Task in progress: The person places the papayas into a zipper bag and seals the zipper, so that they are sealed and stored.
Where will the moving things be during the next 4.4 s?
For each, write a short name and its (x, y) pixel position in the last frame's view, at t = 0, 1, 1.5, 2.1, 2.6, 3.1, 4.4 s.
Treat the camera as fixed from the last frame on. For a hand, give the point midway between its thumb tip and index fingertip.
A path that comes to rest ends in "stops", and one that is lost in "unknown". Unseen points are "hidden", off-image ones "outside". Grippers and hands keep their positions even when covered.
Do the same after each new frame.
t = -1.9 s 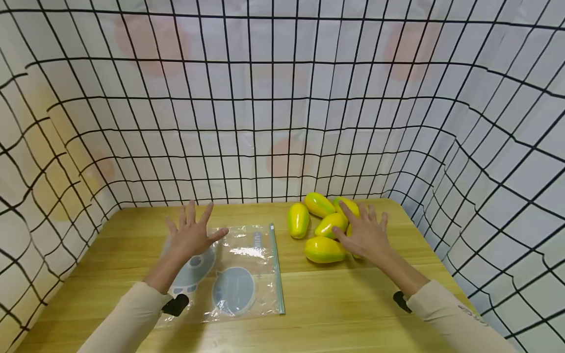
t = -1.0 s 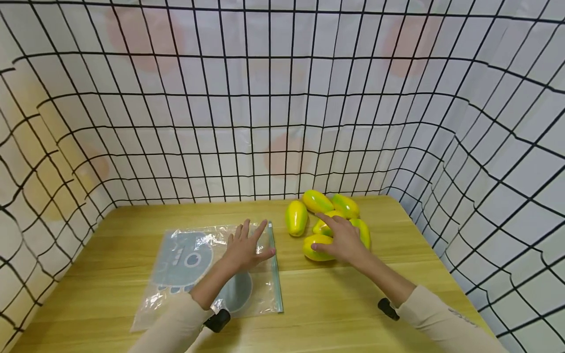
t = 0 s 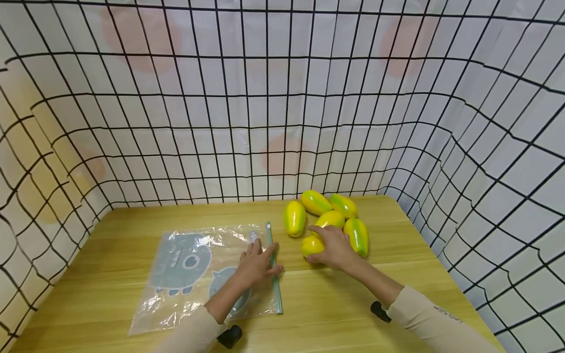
yellow-green papaya: (320, 248) (319, 248) (319, 247) (319, 247) (314, 242) (309, 235) (289, 228)
left hand: (284, 254) (279, 250) (273, 251) (271, 248) (269, 245) (269, 244) (265, 241)
right hand: (312, 241) (312, 245) (311, 245) (311, 243) (307, 239) (304, 234) (294, 222)

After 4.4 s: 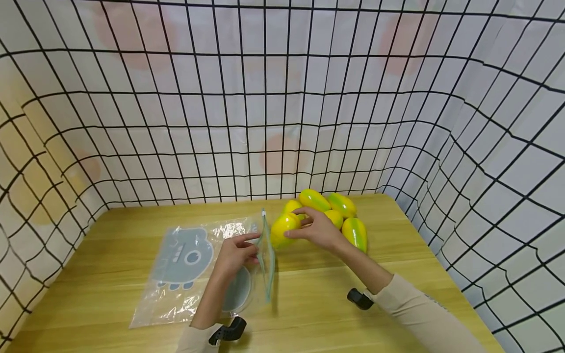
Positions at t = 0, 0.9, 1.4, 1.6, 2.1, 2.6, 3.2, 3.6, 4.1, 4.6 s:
yellow-green papaya: (288, 228) (278, 237) (273, 244) (271, 244) (267, 244) (262, 243) (259, 241) (256, 240) (254, 238) (249, 235)
right hand: (293, 222) (290, 235) (284, 243) (281, 243) (277, 244) stops

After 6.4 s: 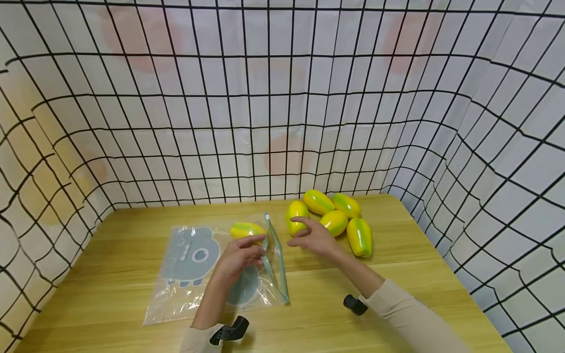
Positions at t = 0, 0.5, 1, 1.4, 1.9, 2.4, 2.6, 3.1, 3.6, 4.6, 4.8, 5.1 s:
yellow-green papaya: (360, 237) (360, 237) (360, 237) (360, 237) (360, 238) (360, 237) (362, 238) (363, 235) (353, 228) (313, 237) (308, 240) (297, 246)
right hand: (293, 230) (322, 213) (354, 210) (361, 213) (360, 220) (360, 222) (362, 222) (363, 218) (353, 212) (315, 223) (310, 226) (300, 233)

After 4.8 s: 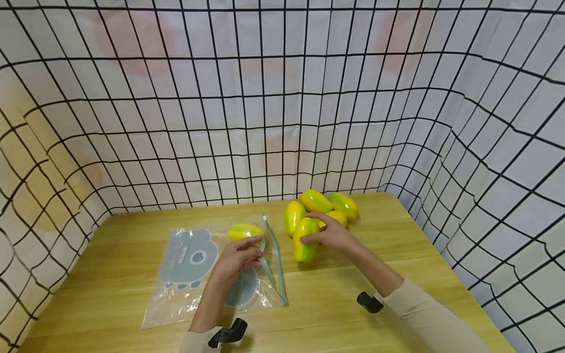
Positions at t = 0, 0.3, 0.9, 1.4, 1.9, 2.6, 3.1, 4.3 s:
yellow-green papaya: (305, 240) (295, 247) (280, 257) (273, 262) (268, 267) (257, 269) (253, 271) (247, 280)
right hand: (308, 226) (298, 234) (286, 245) (280, 249) (282, 256) (275, 260) (272, 263) (272, 266)

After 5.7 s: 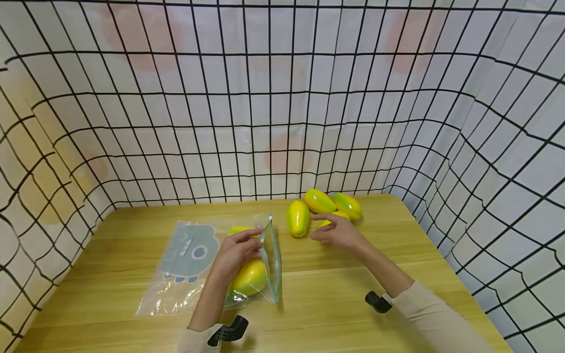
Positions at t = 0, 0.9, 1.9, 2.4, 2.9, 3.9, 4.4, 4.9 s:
yellow-green papaya: (333, 226) (333, 226) (333, 227) (331, 228) (329, 228) (331, 229) (331, 222) (317, 222)
right hand: (315, 226) (344, 216) (342, 217) (342, 221) (341, 223) (343, 225) (344, 218) (329, 218)

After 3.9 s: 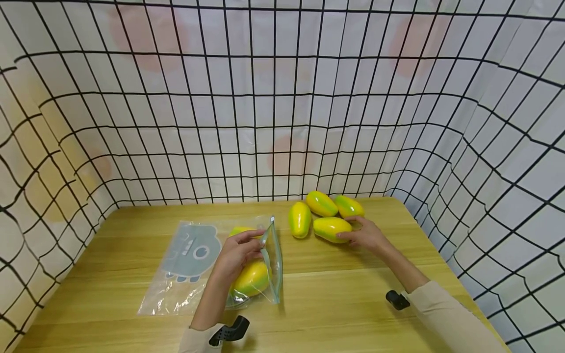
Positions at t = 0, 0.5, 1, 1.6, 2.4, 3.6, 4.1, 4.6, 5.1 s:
yellow-green papaya: (333, 230) (333, 223) (318, 223) (296, 236) (287, 248) (272, 249) (269, 249) (265, 249) (260, 247)
right hand: (344, 227) (345, 220) (331, 219) (309, 231) (298, 245) (283, 246) (281, 247) (279, 247) (276, 246)

